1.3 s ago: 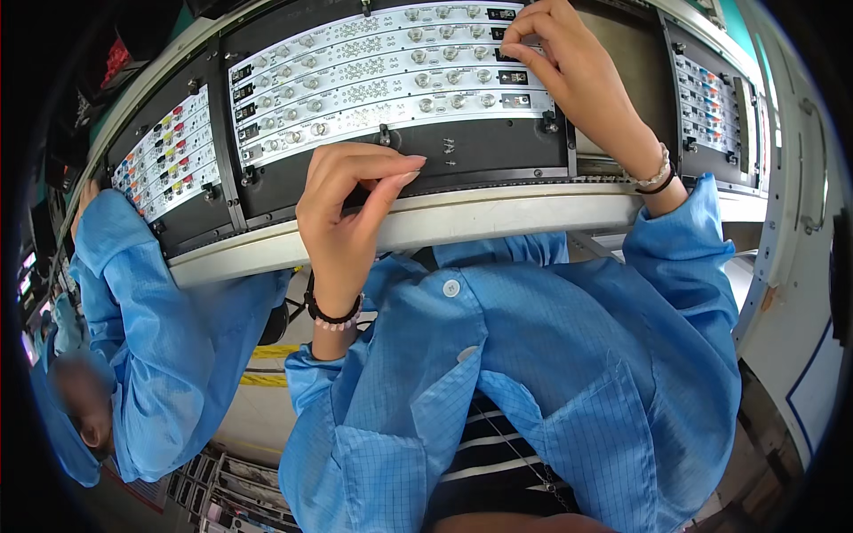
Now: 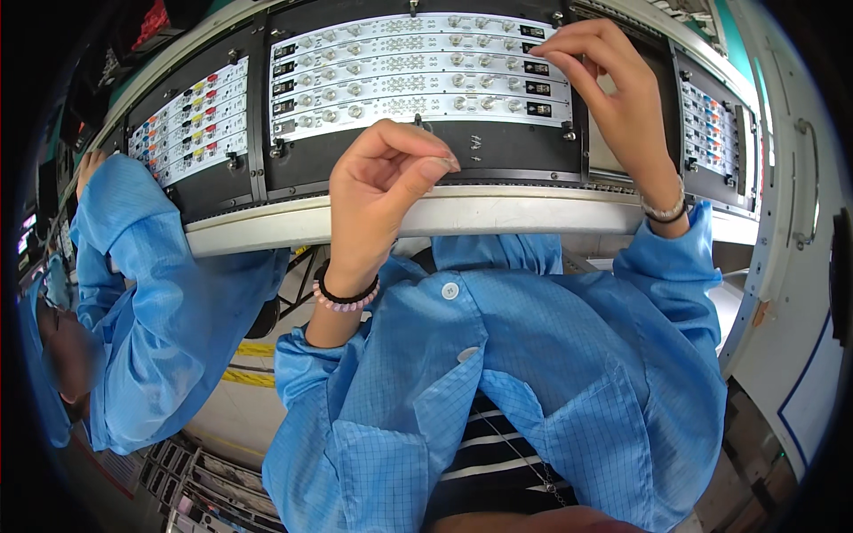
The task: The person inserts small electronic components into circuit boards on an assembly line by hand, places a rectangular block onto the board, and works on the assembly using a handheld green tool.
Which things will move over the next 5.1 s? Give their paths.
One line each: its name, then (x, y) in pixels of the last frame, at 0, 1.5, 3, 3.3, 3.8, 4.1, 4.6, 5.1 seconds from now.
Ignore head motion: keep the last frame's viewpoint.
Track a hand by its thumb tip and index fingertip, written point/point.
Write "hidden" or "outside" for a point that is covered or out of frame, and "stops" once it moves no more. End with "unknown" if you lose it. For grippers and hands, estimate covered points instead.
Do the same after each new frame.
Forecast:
small metal electronic component: (450, 164) (500, 153) (531, 43) (529, 42) hidden hidden hidden hidden
left hand: (441, 169)/(432, 154) (485, 158)/(485, 157) (458, 154)/(459, 147) (452, 154)/(461, 140) (440, 142)/(434, 101) (442, 141)/(439, 91) (433, 138)/(434, 88) (439, 141)/(442, 88)
right hand: (557, 61)/(538, 41) (515, 152)/(512, 140) (546, 47)/(547, 39) (540, 47)/(540, 37) (523, 59)/(510, 46) (472, 132)/(464, 118) (472, 131)/(460, 120) (468, 130)/(456, 113)

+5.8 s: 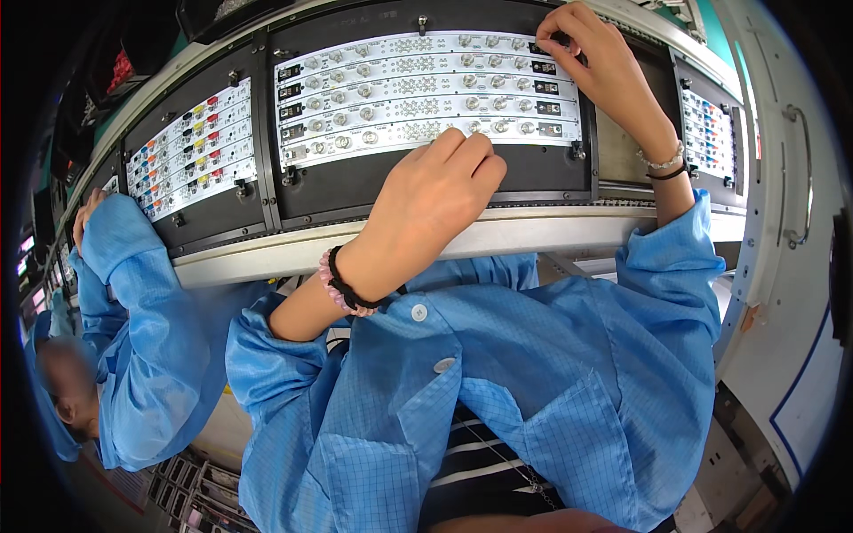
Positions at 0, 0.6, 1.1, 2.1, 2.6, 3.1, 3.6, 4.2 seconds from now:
small metal electronic component: hidden hidden hidden hidden (310, 227) (289, 226) (290, 231) (282, 225)
left hand: (481, 185)/(485, 172) (481, 193)/(483, 181) (427, 207)/(429, 191) (339, 217)/(340, 197) (302, 226)/(301, 216) (276, 228)/(277, 218) (272, 237)/(277, 225) (258, 236)/(267, 230)
right hand: (551, 45)/(555, 36) (552, 49)/(551, 39) (567, 42)/(557, 31) (486, 184)/(482, 175) (402, 176)/(395, 166) (310, 228)/(287, 218) (305, 222)/(286, 213) (299, 213)/(288, 205)

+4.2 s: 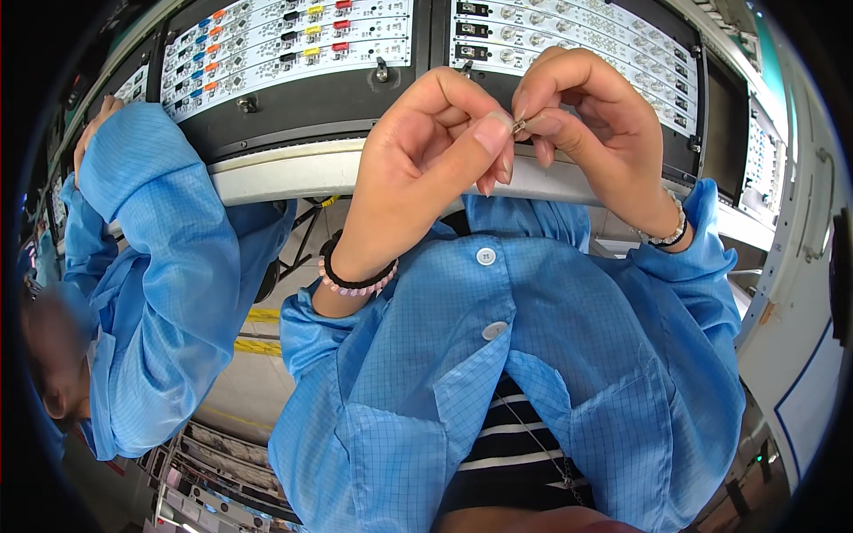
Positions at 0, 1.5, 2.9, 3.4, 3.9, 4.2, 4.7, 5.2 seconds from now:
small metal electronic component: (518, 127) (467, 47) hidden hidden hidden hidden hidden hidden
left hand: (491, 129)/(497, 126) (439, 118)/(444, 106) (426, 124)/(426, 113) (622, 156)/(641, 154) (642, 145)/(650, 144) (637, 147)/(645, 141) (537, 82)/(550, 73) (538, 97)/(548, 141)
right hand: (536, 120)/(523, 106) (487, 53)/(493, 43) (579, 118)/(582, 108) (652, 44)/(657, 34) (684, 56)/(678, 44) (673, 46)/(671, 35) (641, 34)/(635, 22) (565, 112)/(550, 92)

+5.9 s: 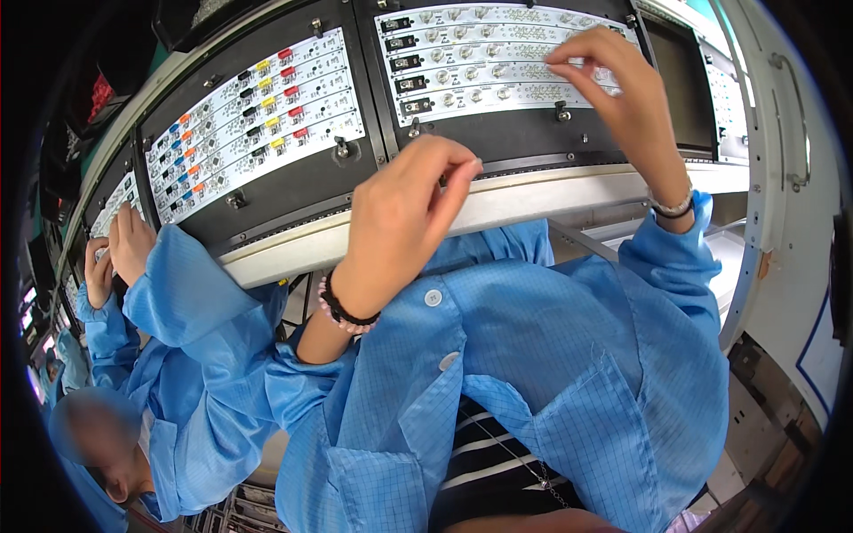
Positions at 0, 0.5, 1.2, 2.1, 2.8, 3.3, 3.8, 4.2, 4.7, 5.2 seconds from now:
small metal electronic component: hidden hidden hidden hidden (385, 123) (359, 156) (354, 159) (345, 166) (418, 65) (424, 74)
left hand: (469, 172)/(463, 168) (476, 199)/(472, 196) (588, 139)/(593, 126) (430, 126)/(429, 120) (369, 160)/(396, 182) (351, 172)/(369, 192) (343, 172)/(375, 205) (331, 180)/(366, 216) (330, 201)/(358, 227) (331, 204)/(358, 226)
right hand: (570, 63)/(562, 52) (505, 64)/(501, 54) outside outside (398, 116)/(390, 114) (372, 158)/(366, 149) (375, 156)/(357, 146) (367, 162)/(347, 151) (433, 66)/(426, 55) (436, 77)/(432, 66)

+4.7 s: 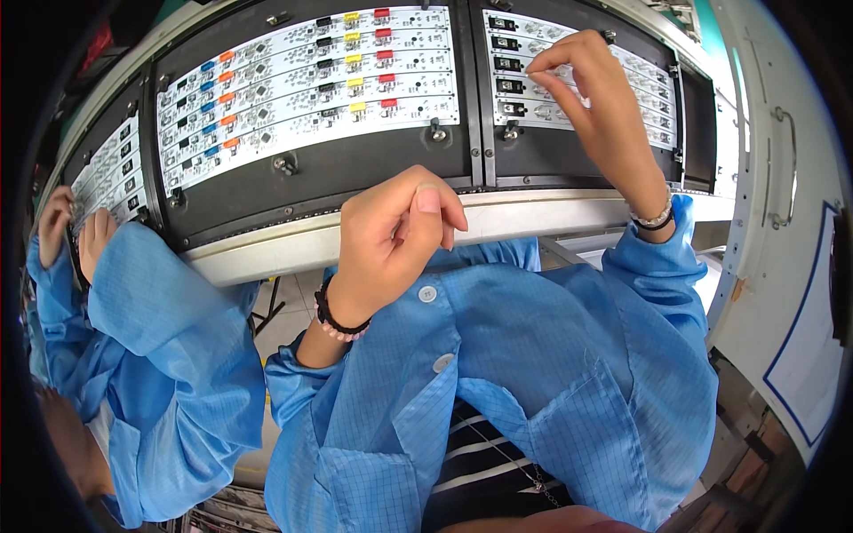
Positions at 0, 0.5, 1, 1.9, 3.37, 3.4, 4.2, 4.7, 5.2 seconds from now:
small metal electronic component: hidden hidden hidden hidden (388, 178) (389, 179) (379, 190) (545, 41) (532, 58)
right hand: (540, 78)/(538, 66) (535, 88)/(536, 77) (531, 86)/(534, 76) (450, 21)/(457, 11) (407, 175)/(396, 163) (407, 175)/(396, 163) (394, 189)/(383, 174) (546, 58)/(546, 50) (541, 59)/(544, 49)

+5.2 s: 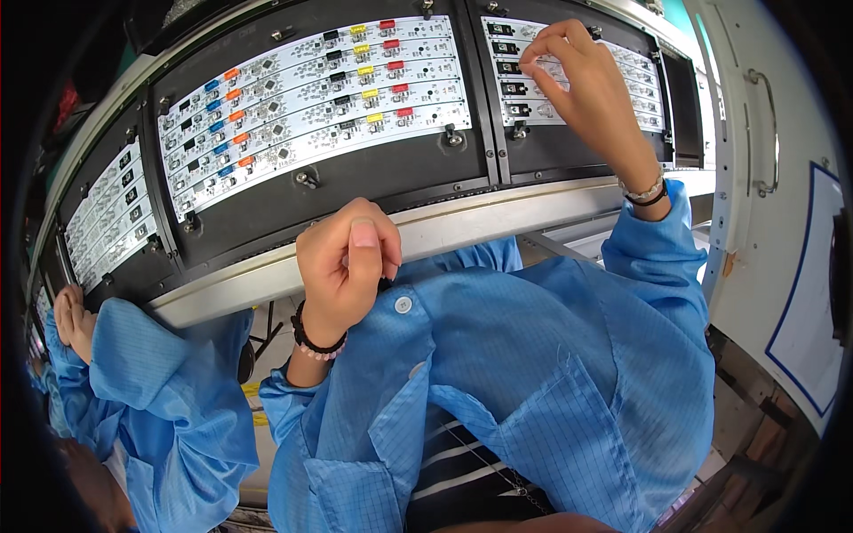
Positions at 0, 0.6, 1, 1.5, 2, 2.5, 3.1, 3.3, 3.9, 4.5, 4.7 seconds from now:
orange rectangular bar: hidden hidden hidden outside hidden (648, 62) (654, 86) (650, 81) (647, 82) hidden hidden
left hand: (369, 216)/(389, 254) (373, 217)/(386, 253) (390, 227)/(397, 253) (397, 229)/(401, 248) (383, 235)/(384, 252) (341, 226)/(358, 252) (316, 226)/(339, 255) (318, 230)/(339, 256) stops
right hand: (528, 66)/(530, 56) (553, 11)/(548, 3) unknown

